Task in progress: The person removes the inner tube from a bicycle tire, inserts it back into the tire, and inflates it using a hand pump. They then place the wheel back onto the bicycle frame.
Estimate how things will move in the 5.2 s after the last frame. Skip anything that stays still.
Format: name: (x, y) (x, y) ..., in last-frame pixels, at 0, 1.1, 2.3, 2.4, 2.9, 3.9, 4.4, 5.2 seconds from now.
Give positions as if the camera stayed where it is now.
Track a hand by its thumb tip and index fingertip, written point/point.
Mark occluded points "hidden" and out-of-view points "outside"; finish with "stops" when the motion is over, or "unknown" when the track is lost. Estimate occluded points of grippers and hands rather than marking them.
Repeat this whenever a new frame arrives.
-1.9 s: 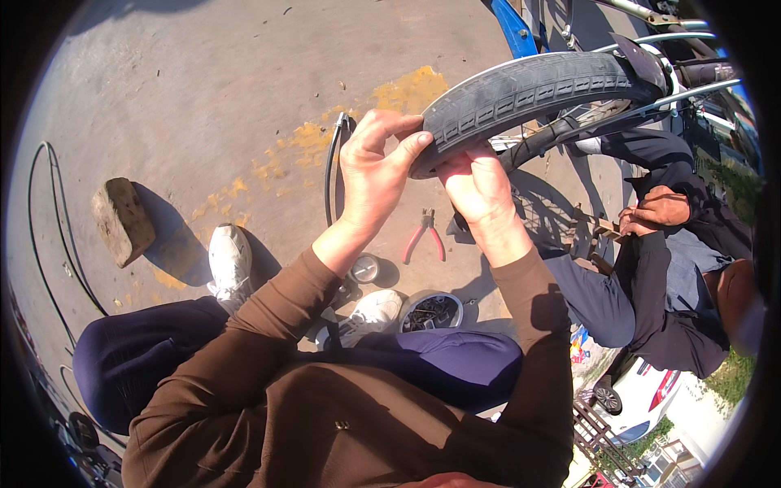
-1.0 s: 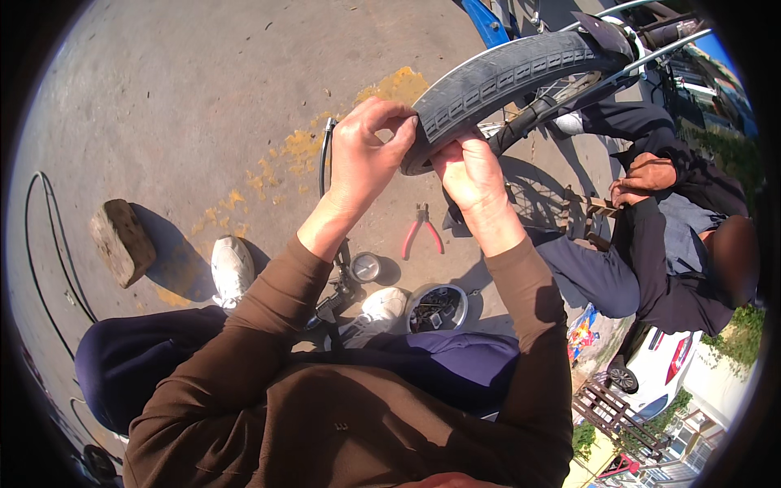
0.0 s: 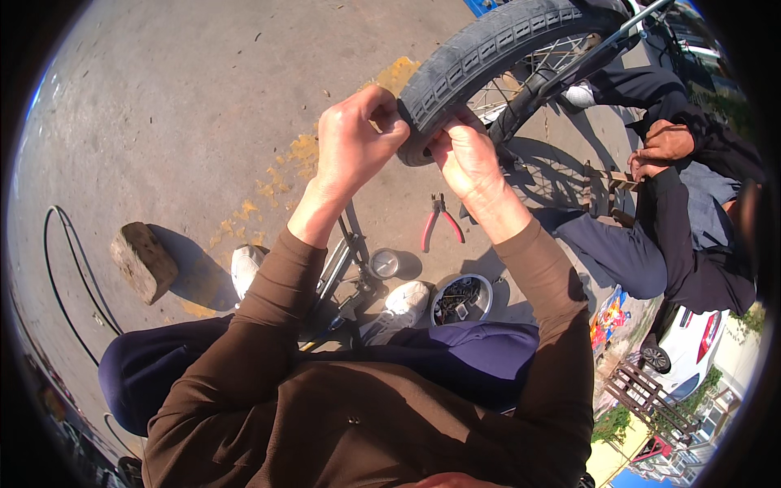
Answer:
bicycle wheel with black tire: (510, 73) (507, 72) (505, 67) (509, 67) (507, 67) (498, 70) (479, 88) (479, 88)
left hand: (396, 122)/(392, 108) (382, 108)/(385, 109) (346, 65)/(363, 66) (349, 64)/(369, 64) (268, 83)/(258, 56) (390, 103)/(391, 90) (323, 106)/(309, 110) (417, 70)/(413, 69)
right hand: (438, 110)/(429, 98) (436, 110)/(427, 97) (430, 98)/(425, 87) (431, 92)/(423, 84) (430, 103)/(426, 89) (425, 99)/(414, 92) (498, 161)/(493, 158) (469, 224)/(480, 211)

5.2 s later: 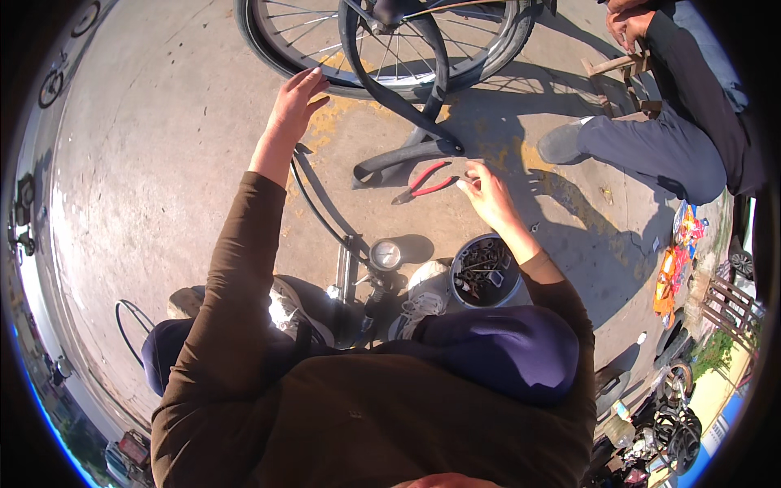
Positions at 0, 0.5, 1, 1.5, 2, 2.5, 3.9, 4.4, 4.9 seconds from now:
bicycle wheel with black tire: (384, 34) (384, 34) (384, 34) (384, 34) (384, 34) (397, 17) (358, 20) (370, 56) (360, 59)
black rubber inner tube: (400, 107) (391, 113) (341, 113) (323, 116) (393, 111) (439, 127) (480, 112) (462, 124) (452, 121)
left hand: (315, 69)/(322, 67) (385, 114)/(385, 114) (284, 90)/(301, 77) (239, 85)/(235, 96) (324, 108)/(321, 120) outside (275, 116)/(285, 79) (327, 174)/(338, 121) (263, 112)/(315, 56)
right hand: (460, 183)/(470, 164) (408, 185)/(403, 171) (401, 131)/(396, 132) (518, 118)/(530, 104) (361, 237)/(347, 229) (486, 239)/(479, 249) (551, 191)/(541, 181) (523, 197)/(514, 190) (515, 193)/(500, 185)

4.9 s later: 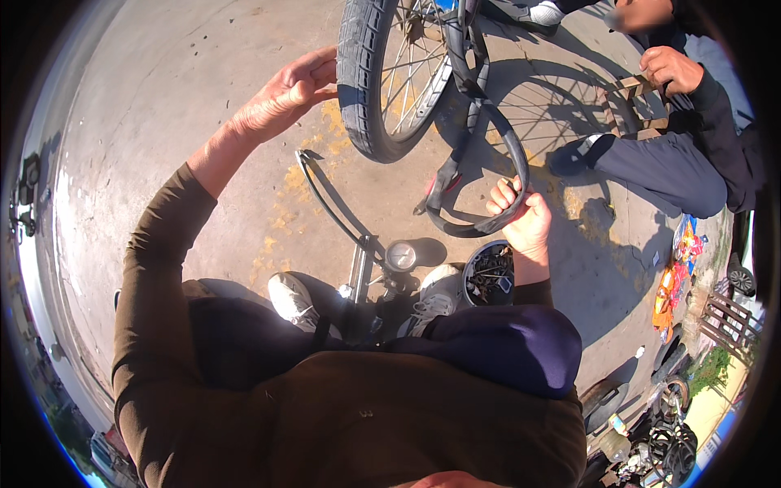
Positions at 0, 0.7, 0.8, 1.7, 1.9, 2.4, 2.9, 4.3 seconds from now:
bicycle wheel with black tire: (397, 63) (394, 63) (383, 62) (364, 47) (375, 43) (398, 30) (404, 35) (389, 46)
black rubber inner tube: (476, 128) (464, 133) (451, 131) (362, 89) (390, 91) (406, 91) (401, 71) (406, 104)
left hand: (312, 100)/(354, 56) (349, 150)/(337, 87) (379, 168)/(357, 117) (337, 89)/(327, 91) (343, 90)/(342, 87) (359, 100)/(359, 92) (354, 110)/(363, 97) (307, 56)/(280, 47)
right hand: (531, 198)/(517, 190) (471, 201)/(452, 189) (449, 197)/(437, 186) (362, 111)/(355, 94) (373, 126)/(375, 110) (392, 117)/(395, 111) (381, 101)/(412, 80) (359, 122)/(367, 109)

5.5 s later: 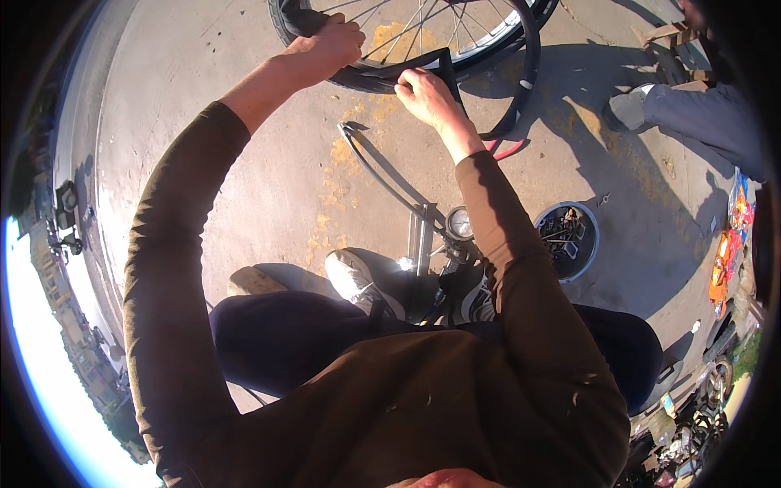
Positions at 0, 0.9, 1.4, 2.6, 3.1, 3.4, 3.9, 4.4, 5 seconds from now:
bicycle wheel with black tire: (409, 30) outside outside (411, 4) (414, 2) (417, 7) (409, 10) stops
black rubber inner tube: (470, 79) (450, 47) (458, 29) (498, 53) (513, 63) (510, 72) (500, 82) (489, 88) (503, 72)
left hand: (338, 58)/(344, 60) (346, 94)/(352, 81) (372, 103)/(381, 82) (367, 97)/(373, 82) (379, 85)/(385, 60) (358, 82)/(347, 75) (364, 98)/(360, 88) (367, 80)/(371, 61) (374, 102)/(354, 89)
right hand: (396, 85)/(400, 81) (406, 83)/(401, 78) (345, 10)/(357, 13) (334, 43)/(342, 61) (438, 79)/(451, 70) (435, 77)/(430, 68) (398, 105)/(395, 94) (428, 117)/(430, 109) (426, 99)/(423, 88)

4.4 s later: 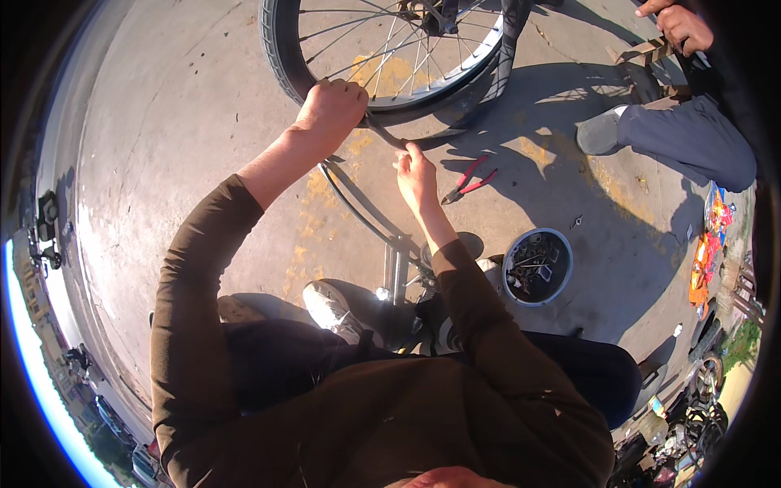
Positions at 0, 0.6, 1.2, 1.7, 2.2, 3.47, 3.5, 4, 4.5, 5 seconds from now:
bicycle wheel with black tire: (390, 44) (390, 48) (387, 49) (393, 46) (384, 55) (388, 60) (389, 58) (389, 53) stops
black rubber inner tube: (464, 122) (478, 106) (478, 101) (482, 87) (466, 84) (458, 96) (458, 95) hidden hidden hidden
left hand: (346, 117)/(349, 98) (352, 139)/(332, 126) (347, 124)/(362, 109) (353, 144)/(345, 127) (349, 127)/(366, 103) (358, 136)/(358, 121) (362, 136)/(362, 121) (382, 146)/(381, 136) (337, 117)/(329, 84) (321, 64)/(314, 62)
right hand: (404, 152)/(406, 143) (403, 134)/(400, 123) (439, 125)/(440, 116) (384, 135)/(379, 127) (435, 104)/(434, 90) (403, 132)/(396, 122) (397, 134)/(390, 125) (396, 130)/(393, 119) (420, 62)/(414, 52) (401, 116)/(380, 116)

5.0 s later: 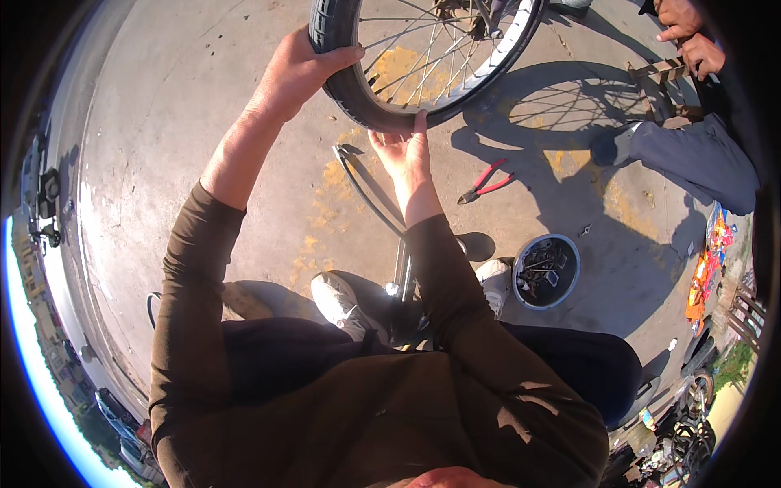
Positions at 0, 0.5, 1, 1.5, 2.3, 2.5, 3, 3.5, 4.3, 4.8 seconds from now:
bicycle wheel with black tire: (425, 46) (415, 60) (409, 58) (410, 50) (397, 48) (400, 47) (397, 44) (404, 50) (402, 52) (416, 60)
left hand: (361, 51)/(350, 49) (356, 50)/(358, 46) (347, 27)/(356, 27) (337, 12)/(354, 19) outside/(356, 26) outside/(366, 20) (239, 41)/(329, 9) (354, 26)/(349, 28) (354, 50)/(351, 46) (322, 0)/outside
right hand: (425, 112)/(402, 110) (423, 117)/(407, 106) (421, 126)/(397, 106) (426, 123)/(411, 108) (453, 117)/(428, 101) (472, 107)/(445, 97) (426, 129)/(387, 118) (446, 112)/(425, 102) (432, 108)/(420, 104) (423, 126)/(394, 113)

